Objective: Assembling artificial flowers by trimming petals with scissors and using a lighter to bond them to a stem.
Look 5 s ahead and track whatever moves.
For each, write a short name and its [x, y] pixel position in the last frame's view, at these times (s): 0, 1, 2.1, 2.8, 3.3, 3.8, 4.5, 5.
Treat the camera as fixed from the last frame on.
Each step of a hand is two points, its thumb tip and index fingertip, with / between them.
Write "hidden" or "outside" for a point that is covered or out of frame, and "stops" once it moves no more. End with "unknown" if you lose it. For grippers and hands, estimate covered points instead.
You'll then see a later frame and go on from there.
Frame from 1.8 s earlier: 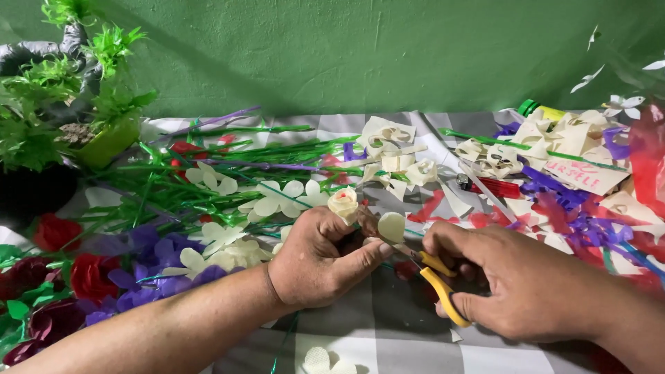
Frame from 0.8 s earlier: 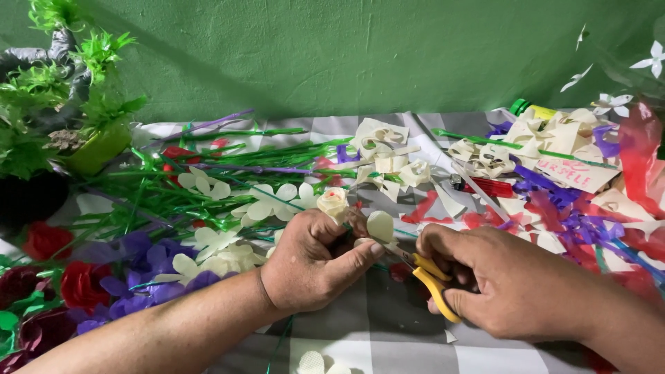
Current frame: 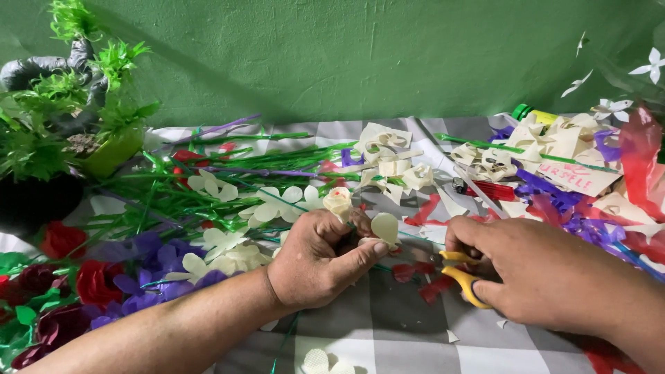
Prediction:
yellow-handled scissors: [449, 268] [427, 271] [423, 273] [422, 273] [423, 272] [454, 283] [422, 277] [422, 277]
cream rosebud on green wire stem: [338, 202] [342, 206] [343, 208] [342, 209] [342, 208] [356, 201] [384, 224] [402, 241]
cream four-petal cutout: [384, 230] [386, 237] [387, 239] [387, 241] [388, 239] [391, 233] [397, 246] hidden
left hand: [381, 245]/[341, 264] [381, 249]/[345, 264] [381, 250]/[348, 267] [382, 249]/[356, 265] [382, 249]/[359, 263] [381, 248]/[347, 255] [386, 261]/[362, 266] [384, 271]/[373, 267]
right hand: [481, 283]/[461, 265] [445, 307]/[441, 275] [438, 312]/[435, 277] [436, 312]/[438, 281] [436, 311]/[436, 276] [497, 307]/[486, 281] [441, 242]/[428, 243] [384, 259]/[393, 257]

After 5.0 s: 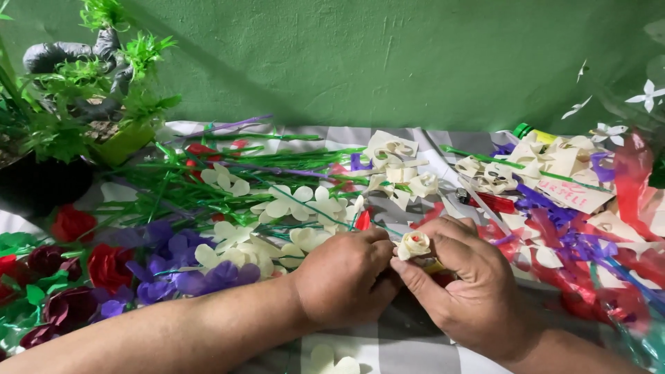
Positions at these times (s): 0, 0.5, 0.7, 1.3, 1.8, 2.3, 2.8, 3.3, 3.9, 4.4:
cream rosebud on green wire stem: [414, 245] [416, 239] [416, 237] [482, 179] [535, 200] [534, 155] [622, 103] [587, 118] [581, 124] [563, 136]
cream four-petal cutout: hidden hidden hidden hidden hidden hidden [397, 230] [405, 246] [408, 245] [407, 259]
left hand: [393, 274]/[382, 270] [394, 280]/[383, 274] [392, 276]/[379, 275] [388, 263]/[377, 264] [402, 280]/[391, 278] [392, 275]/[391, 261] [399, 246]/[381, 250] [406, 269]/[384, 262] [395, 246]/[381, 255] [393, 250]/[383, 251]
right hand: [397, 261]/[406, 260] [406, 256]/[408, 255] [407, 254]/[407, 253] [482, 232]/[454, 223] [491, 245]/[482, 237] [442, 258]/[423, 259] [530, 219]/[517, 220] [496, 236]/[486, 239] [484, 251]/[470, 246] [477, 262]/[458, 263]

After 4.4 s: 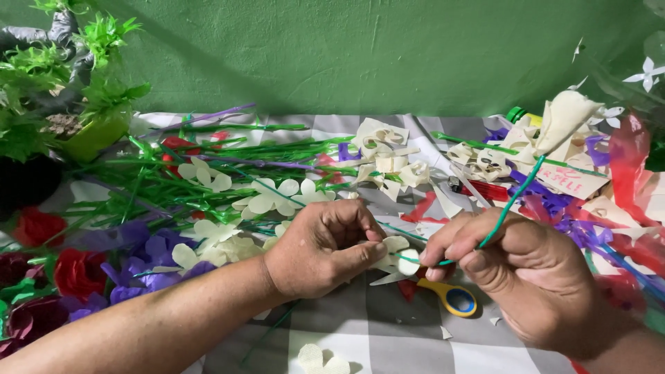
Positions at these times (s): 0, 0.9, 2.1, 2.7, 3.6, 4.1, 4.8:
cream rosebud on green wire stem: [564, 122] [526, 175] [505, 226] [480, 174] [467, 144] [485, 175] [470, 200]
cream four-petal cutout: [398, 256] [385, 259] [390, 246] [388, 256] [395, 254] [448, 210] [431, 222]
left hand: [384, 246]/[374, 248] [389, 250]/[389, 245] [388, 238]/[389, 246] [387, 251]/[393, 244] [377, 250]/[378, 241] [369, 246]/[376, 243] [360, 245]/[386, 230]
right hand: [472, 260]/[451, 260] [452, 275]/[438, 275] [435, 274]/[418, 278] [414, 257]/[406, 255] [412, 245]/[400, 242] [479, 212]/[481, 182] [443, 226]/[431, 209]

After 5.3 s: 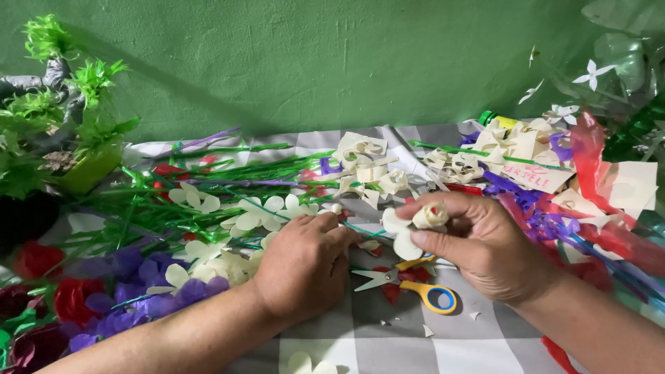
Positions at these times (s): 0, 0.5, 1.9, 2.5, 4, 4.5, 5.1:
cream rosebud on green wire stem: [431, 215] [415, 245] [397, 240] [385, 230] [392, 244] [408, 257] [409, 260]
cream four-petal cutout: [403, 231] [383, 255] [371, 249] [367, 245] [373, 252] [383, 262] [389, 267]
left hand: [342, 251]/[359, 240] [369, 257]/[361, 263] [365, 252]/[361, 262] [361, 246]/[375, 258] [367, 257]/[383, 257] [380, 266]/[390, 273] [382, 268]/[365, 288]
right hand: [412, 239]/[397, 218] [397, 260]/[384, 250] [391, 266]/[379, 243] [426, 212]/[423, 231] [491, 152]/[511, 183] [430, 254]/[406, 233] [419, 251]/[419, 261]

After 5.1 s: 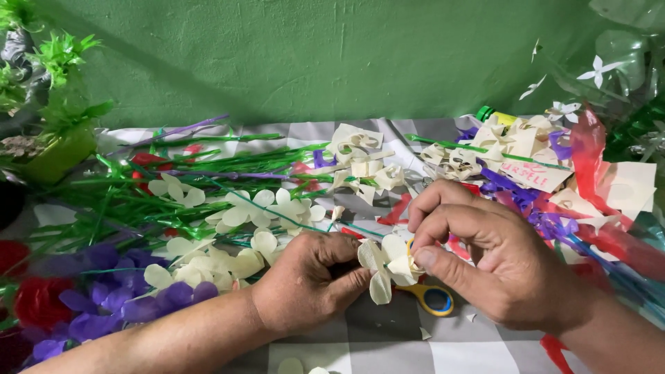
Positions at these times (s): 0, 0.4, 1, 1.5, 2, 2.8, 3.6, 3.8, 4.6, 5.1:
cream rosebud on green wire stem: [407, 260] [408, 260] [395, 249] [393, 245] [388, 250] [378, 249] [395, 285] [393, 277] [397, 283] [396, 285]
cream four-petal cutout: [386, 266] [381, 263] [374, 256] [371, 253] [367, 259] [363, 263] [373, 284] [372, 279] [376, 283] [376, 285]
translucent glue stick: [451, 194] [451, 194] [451, 194] [456, 195] [441, 185] [407, 225] [410, 231] [407, 225] [413, 232] [416, 234]
red lighter: [459, 189] [459, 189] [459, 189] [459, 189] [457, 189] [453, 188] [432, 212] [436, 216] [429, 235] [429, 231]
left hand: [378, 267]/[360, 287] [377, 267]/[390, 279] [365, 260]/[382, 264] [364, 259]/[382, 261] [363, 261]/[380, 262] [362, 267]/[382, 261] [364, 291]/[379, 291] [360, 285]/[383, 282] [364, 288]/[382, 292] [369, 288]/[381, 293]
right hand: [420, 251]/[420, 262] [541, 166]/[531, 183] [508, 141]/[509, 149] [452, 185]/[467, 193] [440, 191]/[437, 201] [443, 195]/[437, 181] [440, 191]/[415, 209] [439, 193]/[418, 207] [427, 209]/[413, 244] [423, 207]/[440, 234]

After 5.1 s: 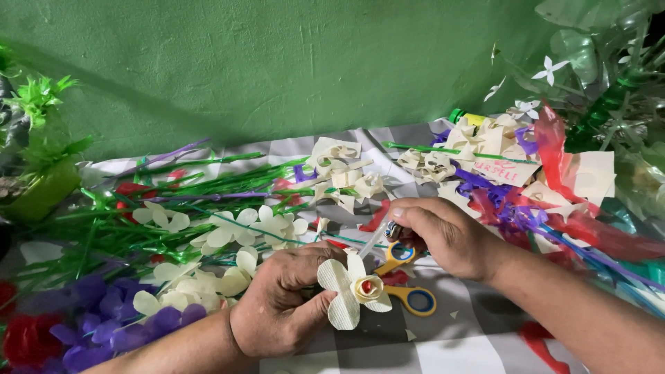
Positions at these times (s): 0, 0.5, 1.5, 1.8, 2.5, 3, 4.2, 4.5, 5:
cream rosebud on green wire stem: [367, 289] [367, 288] [367, 284] [366, 283] [352, 259] [351, 250] stops
cream four-petal cutout: [348, 291] [349, 291] [351, 290] [351, 289] [335, 272] [336, 267] [336, 258] [336, 263] [341, 263]
translucent glue stick: [374, 239] [375, 239] [381, 239] [381, 238] [358, 220] [360, 217] [379, 259] stops
red lighter: [399, 234] [400, 231] [401, 228] [405, 226] [416, 207] [425, 190] stops
left hand: [338, 294]/[356, 298] [338, 294]/[356, 301] [350, 289]/[369, 291] [347, 290]/[363, 291] [324, 275]/[341, 282] [325, 273]/[345, 268] [331, 264]/[352, 254] [333, 268]/[347, 270] [336, 265]/[342, 274]
right hand: [398, 211]/[416, 236] [399, 210]/[409, 237] [406, 210]/[386, 202] [407, 207]/[386, 210] [435, 177]/[441, 151] [364, 235]/[346, 228] [381, 262]/[382, 259] [379, 265]/[389, 270] [388, 260]/[396, 264]

